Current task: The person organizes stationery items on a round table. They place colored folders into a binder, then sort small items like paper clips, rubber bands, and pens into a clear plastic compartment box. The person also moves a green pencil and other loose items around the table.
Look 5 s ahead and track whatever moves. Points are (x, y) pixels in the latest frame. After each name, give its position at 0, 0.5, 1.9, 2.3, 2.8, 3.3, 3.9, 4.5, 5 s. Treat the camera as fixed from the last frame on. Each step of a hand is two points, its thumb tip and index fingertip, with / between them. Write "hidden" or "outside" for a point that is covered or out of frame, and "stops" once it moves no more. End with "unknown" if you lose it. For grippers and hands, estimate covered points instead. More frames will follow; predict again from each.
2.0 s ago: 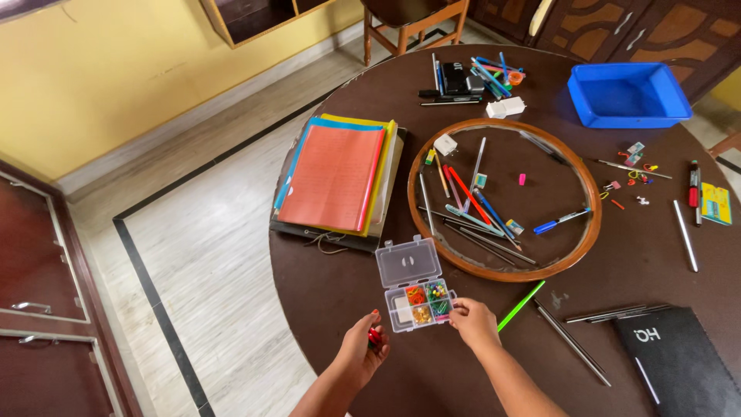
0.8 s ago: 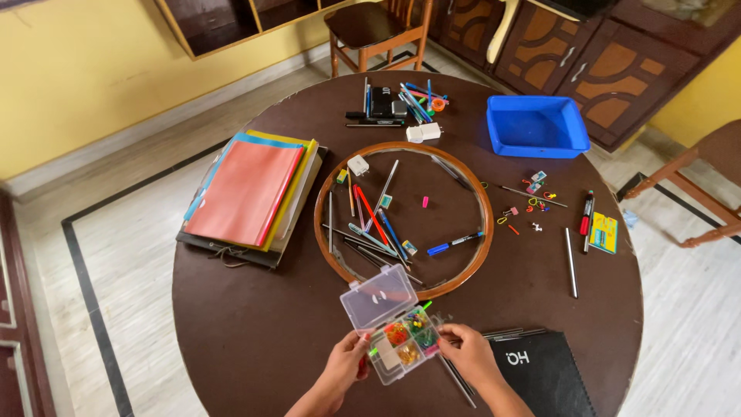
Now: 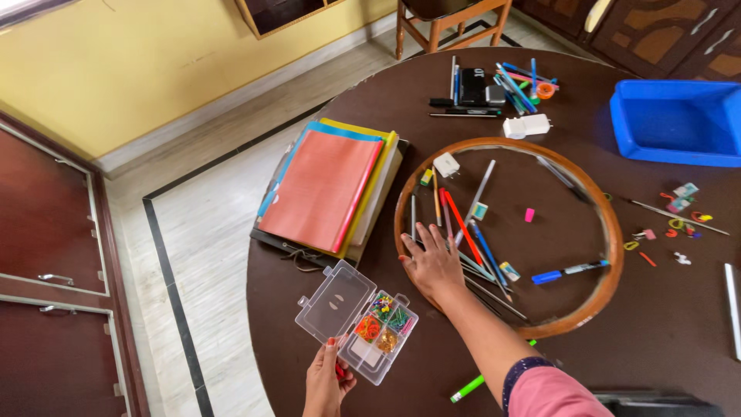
clear plastic compartment box: (361, 326) (366, 334) (368, 351) (403, 354) (428, 362) (422, 364) (433, 370) (445, 376) (461, 375)
green pencil: (472, 386) (472, 386) (472, 386) (472, 386) (472, 386) (472, 386) (586, 347) (561, 235) (526, 205)
pile of pens and pencils: (469, 246) (524, 227) (542, 217) (535, 237) stops
white charger plug: (446, 164) (446, 164) (508, 156) (502, 174) stops
small red item: (340, 371) (341, 380) (341, 399) (379, 402) (408, 416) outside outside outside outside
left hand: (331, 343)/(344, 341) (332, 349)/(347, 348) (334, 367)/(349, 366) (369, 368)/(386, 365) (396, 383)/(412, 381) (397, 392)/(411, 388) (404, 400)/(419, 397) (417, 405)/(430, 400) (432, 402)/(449, 398)
right hand: (402, 259)/(406, 235) (479, 242)/(473, 218) (483, 201)/(489, 179) (498, 321)/(503, 284) (522, 310)/(526, 279) (485, 403)/(468, 370) (582, 350)/(575, 342) (575, 248)/(576, 227) (622, 375)/(626, 364)

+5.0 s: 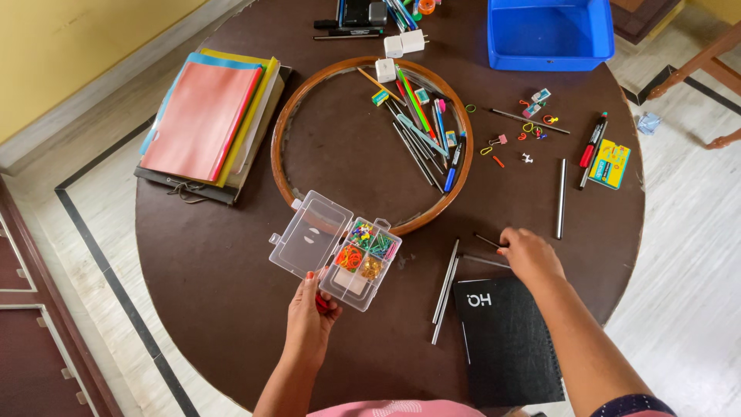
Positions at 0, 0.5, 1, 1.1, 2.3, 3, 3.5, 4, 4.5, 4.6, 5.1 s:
clear plastic compartment box: (340, 254) (346, 256) (346, 254) (345, 254) (318, 268) (282, 265) (278, 265) (265, 276) (282, 274) (286, 271) (294, 275)
bunch of steel straws: (492, 253) (498, 255) (479, 271) (475, 270) (435, 98) (438, 112) stops
single steel straw: (445, 295) (445, 295) (443, 307) (439, 305) hidden (367, 268) (360, 265) (407, 227) (492, 189) (498, 192) (474, 186)
small red item: (322, 303) (327, 305) (328, 304) (327, 304) (314, 318) (267, 319) (260, 315) (245, 328) (251, 322) (255, 317) (261, 319)
left hand: (310, 277)/(329, 274) (314, 278)/(332, 275) (314, 276)/(331, 273) (314, 277)/(331, 274) (294, 296)/(309, 292) (251, 291)/(269, 287) (247, 289)/(264, 286) (233, 299)/(254, 295) (245, 291)/(262, 292) (248, 288)/(264, 289) (255, 290)/(272, 291)
right hand: (499, 250)/(505, 242) (489, 261)/(500, 253) (470, 275)/(460, 272) (470, 272)/(466, 271) (448, 110)/(453, 103) (385, 284)/(376, 256) (369, 275)/(376, 270) (407, 228)/(415, 232) (490, 210)/(493, 222) (496, 217)/(499, 232) (470, 221)/(476, 231)

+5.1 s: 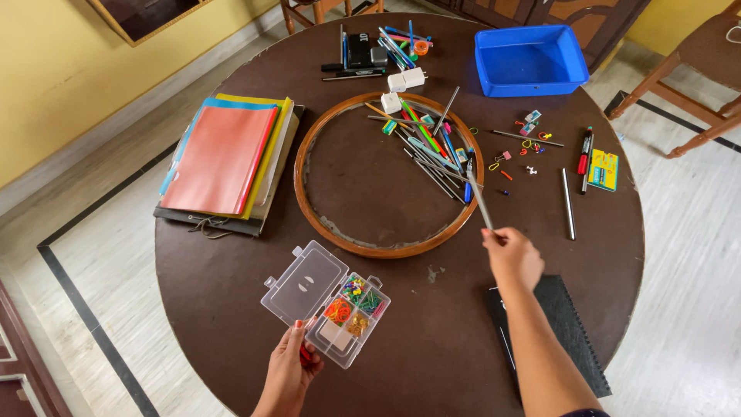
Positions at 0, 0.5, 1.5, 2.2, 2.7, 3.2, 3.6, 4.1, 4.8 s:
clear plastic compartment box: (331, 306) (361, 287) (477, 261) (481, 255) (485, 259) (488, 267) (479, 263) (498, 267) (511, 252)
black spiral notebook: (556, 336) (556, 336) (556, 336) (556, 327) (530, 261) (524, 266) (529, 266) (542, 264) (534, 258)
single steel straw: (480, 202) (422, 170) (374, 179) stops
small red item: (307, 354) (343, 336) (477, 301) (480, 299) (482, 309) (486, 318) (485, 313) (509, 317) (511, 300)
left hand: (297, 326)/(312, 325) (331, 311)/(343, 314) (461, 282)/(471, 285) (463, 276)/(473, 279) (466, 285)/(476, 285) (467, 291)/(477, 292) (462, 289)/(473, 290) (486, 296)/(496, 293) (494, 278)/(500, 277)
right hand: (486, 231)/(491, 240) (438, 186)/(446, 193) (522, 206)/(519, 205) (598, 366)/(575, 355) (525, 316)/(518, 281) (536, 282)/(540, 228) (546, 278)/(546, 220) (559, 260)/(560, 226) (605, 239)/(603, 220)

